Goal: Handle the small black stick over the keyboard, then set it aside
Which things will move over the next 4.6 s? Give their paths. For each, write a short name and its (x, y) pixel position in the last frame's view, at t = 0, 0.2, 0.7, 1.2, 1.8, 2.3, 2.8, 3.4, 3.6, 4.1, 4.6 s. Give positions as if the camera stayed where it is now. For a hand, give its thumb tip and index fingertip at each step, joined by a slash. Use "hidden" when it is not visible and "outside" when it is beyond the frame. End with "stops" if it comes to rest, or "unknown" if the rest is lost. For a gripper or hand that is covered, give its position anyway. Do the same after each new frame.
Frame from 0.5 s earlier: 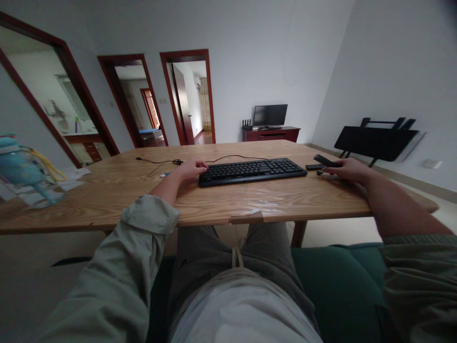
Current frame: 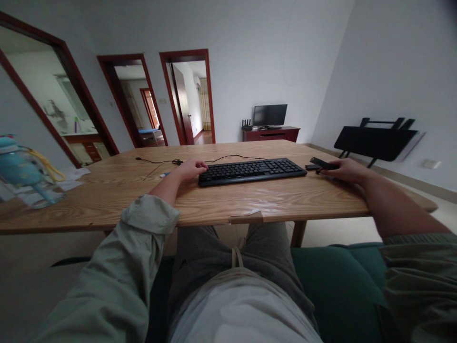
small black stick: (323, 164) (322, 163) (320, 164) (318, 164) (319, 157) (230, 145) (228, 156) stops
left hand: (205, 171)/(207, 171) (206, 171)/(207, 171) (206, 171)/(207, 171) (205, 171)/(207, 171) (206, 171)/(207, 171) (208, 170)/(209, 170) (210, 176)/(210, 173) stops
right hand: (319, 173)/(321, 172) (318, 172)/(320, 171) (318, 173)/(319, 170) (316, 173)/(320, 172) (315, 165)/(317, 164) (218, 157)/(228, 160) (216, 160)/(222, 165) stops

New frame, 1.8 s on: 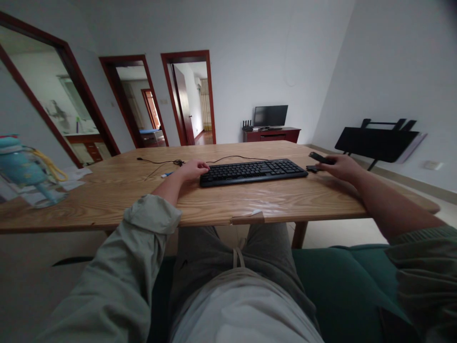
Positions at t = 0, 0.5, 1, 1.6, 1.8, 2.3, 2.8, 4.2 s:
small black stick: (321, 158) (232, 146) (230, 157) stops
right hand: (317, 166)/(319, 165) (220, 158)/(230, 161) (218, 160)/(223, 165) (218, 160)/(223, 165) (219, 159)/(225, 165) (218, 158)/(223, 165) (218, 159)/(225, 167) (218, 168)/(222, 165)

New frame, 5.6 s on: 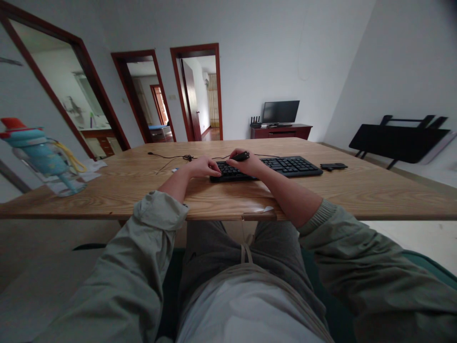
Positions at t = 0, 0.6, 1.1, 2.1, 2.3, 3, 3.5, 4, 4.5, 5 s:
small black stick: (241, 157) (239, 158) (237, 164) (235, 153) (234, 152) (225, 151) (228, 151) (233, 146) (232, 149) (219, 146)
left hand: (219, 177)/(219, 176) (218, 177)/(219, 176) (217, 178)/(215, 175) (221, 178)/(223, 174) (221, 178)/(224, 175) (225, 177)/(224, 174) (226, 172)/(225, 171) (236, 157)/(239, 152) (239, 152)/(234, 160) (227, 143)/(225, 156)
right hand: (227, 161)/(230, 161) (227, 165)/(229, 163) (226, 173)/(227, 171) (228, 158)/(229, 161) (228, 159)/(229, 161) (219, 157)/(222, 159) (223, 156)/(224, 158) (229, 149)/(224, 142) (247, 153)/(246, 154) (240, 162)/(242, 162)

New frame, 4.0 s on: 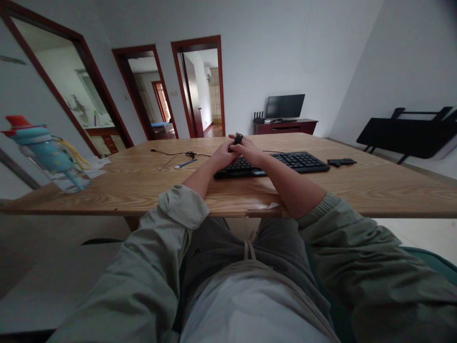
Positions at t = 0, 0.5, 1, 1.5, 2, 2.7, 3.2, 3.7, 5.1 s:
small black stick: (236, 142) (236, 144) (222, 142) (219, 141) (218, 142) (215, 142) (207, 142) (201, 137) (199, 141)
left hand: (240, 153)/(242, 147) (243, 148)/(237, 156) (230, 139)/(228, 152) (228, 139)/(225, 153) (227, 139)/(225, 151) (223, 136)/(224, 148) (215, 134)/(218, 151) (206, 128)/(213, 145) (207, 144)/(203, 148)
right hand: (233, 145)/(227, 137) (251, 149)/(250, 150) (243, 158)/(246, 158) (242, 159)/(243, 159) (226, 173)/(222, 174) (225, 172)/(222, 172) (225, 172)/(220, 170) (225, 167)/(218, 163) (359, 151)/(366, 150)

